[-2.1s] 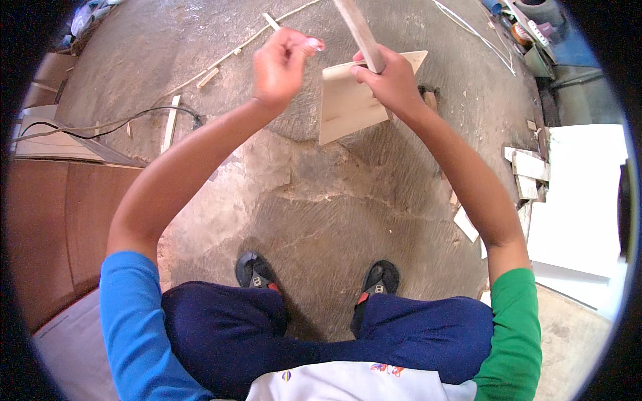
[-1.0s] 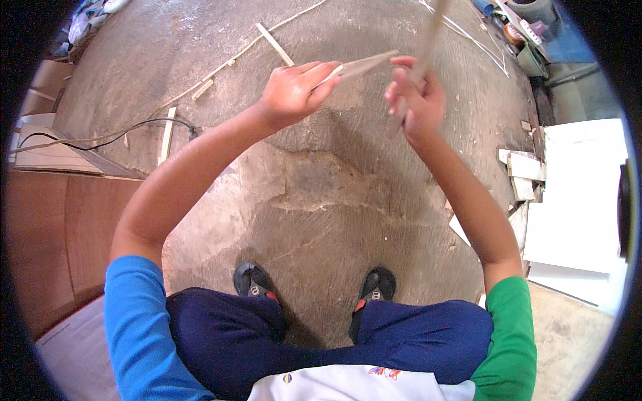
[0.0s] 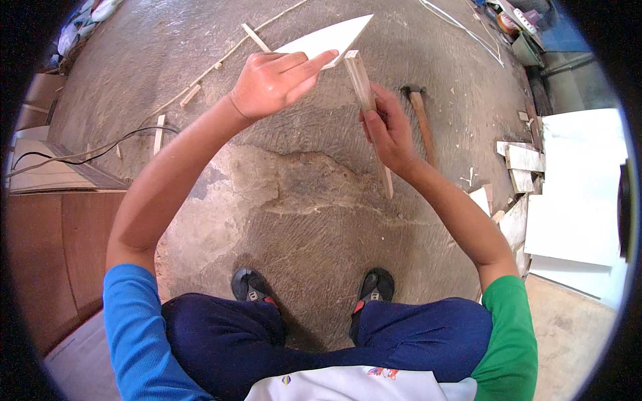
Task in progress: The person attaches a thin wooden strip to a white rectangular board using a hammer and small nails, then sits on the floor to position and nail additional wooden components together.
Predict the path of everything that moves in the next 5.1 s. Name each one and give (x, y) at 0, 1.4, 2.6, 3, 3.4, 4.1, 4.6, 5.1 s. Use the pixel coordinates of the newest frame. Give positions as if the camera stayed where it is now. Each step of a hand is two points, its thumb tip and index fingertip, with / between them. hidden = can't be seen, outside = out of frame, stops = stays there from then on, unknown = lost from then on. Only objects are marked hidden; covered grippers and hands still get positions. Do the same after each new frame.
white-faced rectangular plywood board: (323, 42) (279, 171) (279, 184) stops
long thin wooden strip: (369, 112) (433, 146) (378, 82) (376, 76) (346, 83) (361, 101) (338, 82) (339, 83)
left hand: (310, 74)/(336, 53) (320, 115)/(307, 115) (314, 142)/(314, 135) (315, 141)/(314, 135) (315, 142)/(313, 135) (320, 145)/(316, 134) stops
right hand: (367, 114)/(366, 90) (386, 109)/(363, 107) (338, 126)/(331, 122) (328, 128)/(322, 125) (319, 133)/(315, 129) (324, 139)/(322, 133) stops

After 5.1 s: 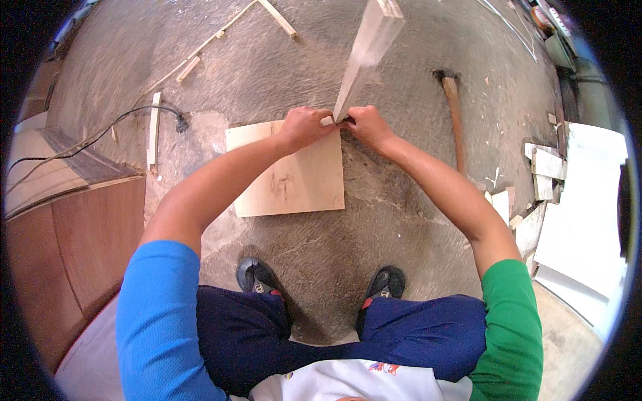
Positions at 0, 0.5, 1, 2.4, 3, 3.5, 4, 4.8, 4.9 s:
white-faced rectangular plywood board: (288, 169) (288, 170) (287, 170) (288, 170) (290, 179) (292, 180) (291, 181) (215, 14) (202, 13)
long thin wooden strip: (363, 58) (352, 56) (352, 58) (411, 58) (397, 60) (357, 73) (334, 68) outside (428, 48)
left hand: (338, 126)/(330, 116) (336, 126)/(328, 117) (326, 119)/(325, 111) (317, 138)/(313, 114) (311, 150)/(305, 122) (308, 155)/(299, 124) (304, 158)/(303, 128) outside outside
right hand: (345, 124)/(338, 113) (342, 122)/(335, 113) (339, 124)/(338, 115) (354, 129)/(357, 123) (375, 143)/(372, 138) (361, 154)/(358, 150) (344, 145)/(338, 141) (496, 61)/(494, 56) (486, 56)/(486, 54)

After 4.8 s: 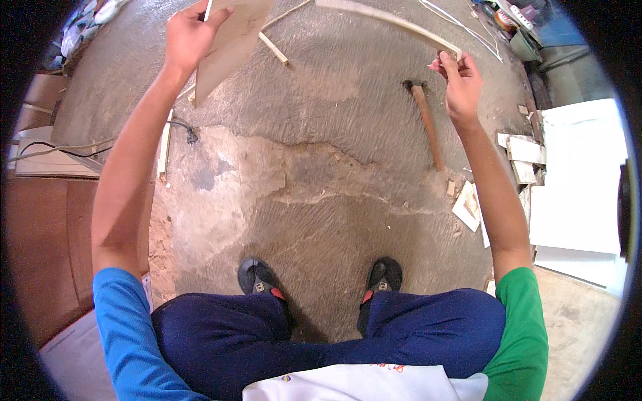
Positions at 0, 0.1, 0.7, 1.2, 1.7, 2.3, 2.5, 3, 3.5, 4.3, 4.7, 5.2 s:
white-faced rectangular plywood board: (233, 38) (226, 36) outside outside (288, 0) outside outside outside outside outside stops
long thin wooden strip: (391, 18) (386, 57) (347, 54) (362, 61) (368, 65) (373, 69) (376, 69) (383, 67) (389, 65) (394, 70) (389, 74) (383, 71)
left hand: (227, 12)/(222, 8) (226, 13)/(222, 1) outside (314, 34)/(368, 21) (304, 36)/(367, 21) (311, 33)/(374, 21) (312, 36)/(376, 23) (320, 29)/(385, 21) (328, 17)/(391, 17) (336, 17)/(399, 16) (337, 21)/(399, 22) (330, 22)/(395, 21)
right hand: (439, 54)/(438, 52) (430, 52)/(431, 52) (362, 13)/(371, 2) (352, 38)/(365, 19) (353, 51)/(368, 31) (360, 48)/(371, 33) (364, 46)/(372, 35) (375, 43)/(376, 34) (383, 37)/(382, 27) (391, 38)/(388, 27) (404, 32)/(387, 31) (376, 17)/(360, 19)

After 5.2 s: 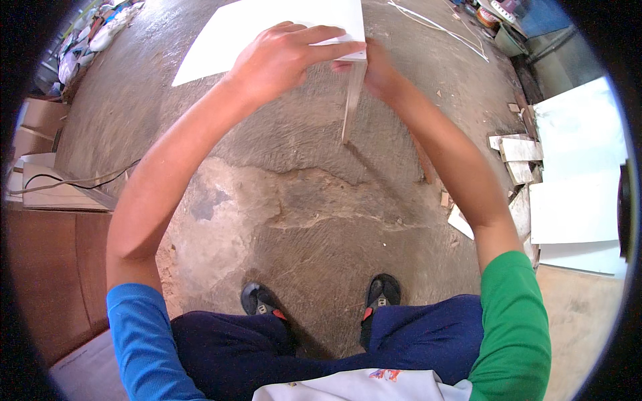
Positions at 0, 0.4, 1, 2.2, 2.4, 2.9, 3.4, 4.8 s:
white-faced rectangular plywood board: (273, 22) (274, 21) (263, 26) (287, 18) (298, 29) (306, 40) (308, 45) (276, 29)
long thin wooden strip: (353, 98) (354, 104) (354, 104) (359, 108) (358, 112) (357, 117) (359, 116) (347, 101)
left hand: (299, 54)/(360, 44) (312, 57)/(366, 44) (312, 66)/(367, 54) (323, 61)/(373, 60) (312, 67)/(369, 61) (310, 78)/(346, 63) (324, 95)/(338, 76) (304, 48)/(310, 62)
right hand: (348, 40)/(333, 44) (413, 15)/(406, 18) (336, 27)/(321, 24) (386, 48)/(354, 60) (382, 59)/(356, 67) (381, 68)/(358, 73) (387, 73)/(364, 78) (364, 56)/(341, 55)

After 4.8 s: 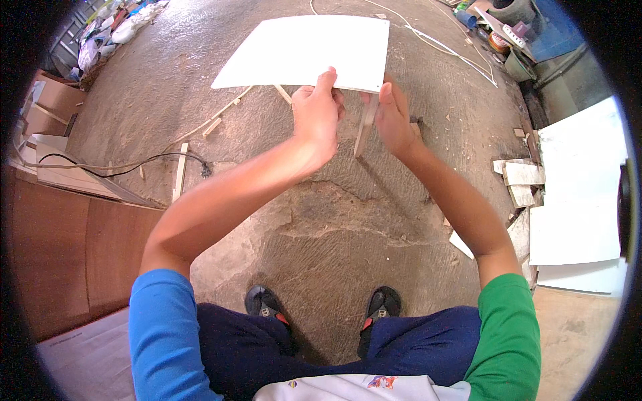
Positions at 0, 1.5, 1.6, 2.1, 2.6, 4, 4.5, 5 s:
left hand: (332, 70)/(337, 84) (336, 69)/(333, 95) (336, 68)/(333, 95) (337, 69)/(334, 98) (336, 68)/(333, 98) (337, 63)/(335, 91) stops
right hand: (384, 83)/(363, 79) (372, 98)/(381, 77) (374, 99)/(381, 77) (376, 96)/(382, 76) (378, 94)/(381, 76) stops

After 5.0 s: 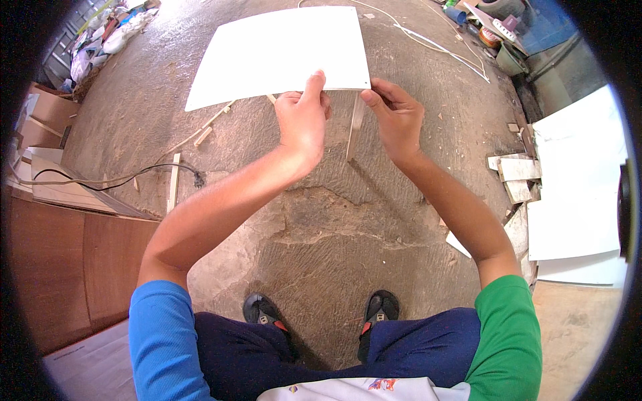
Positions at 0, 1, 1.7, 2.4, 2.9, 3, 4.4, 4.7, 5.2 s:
white-faced rectangular plywood board: (284, 51) (290, 50) (299, 52) (291, 52) (279, 55) (280, 55) (282, 51) stops
small metal nail: hidden hidden hidden (344, 101) (388, 71) (387, 71) (368, 75) (355, 71) (358, 71)
left hand: (320, 75)/(320, 99) (321, 74)/(327, 98) (321, 72)/(334, 90) (317, 75)/(331, 96) (312, 73)/(334, 88) (314, 73)/(334, 86) (323, 70)/(335, 76) (312, 67)/(325, 72) (318, 65)/(333, 74)
right hand: (362, 93)/(366, 83) (340, 129)/(340, 116) (328, 111)/(320, 97) (356, 106)/(357, 106) (390, 65)/(386, 52) (389, 64)/(386, 54) (374, 74)/(371, 66) (361, 72)/(359, 64) (363, 71)/(363, 65)

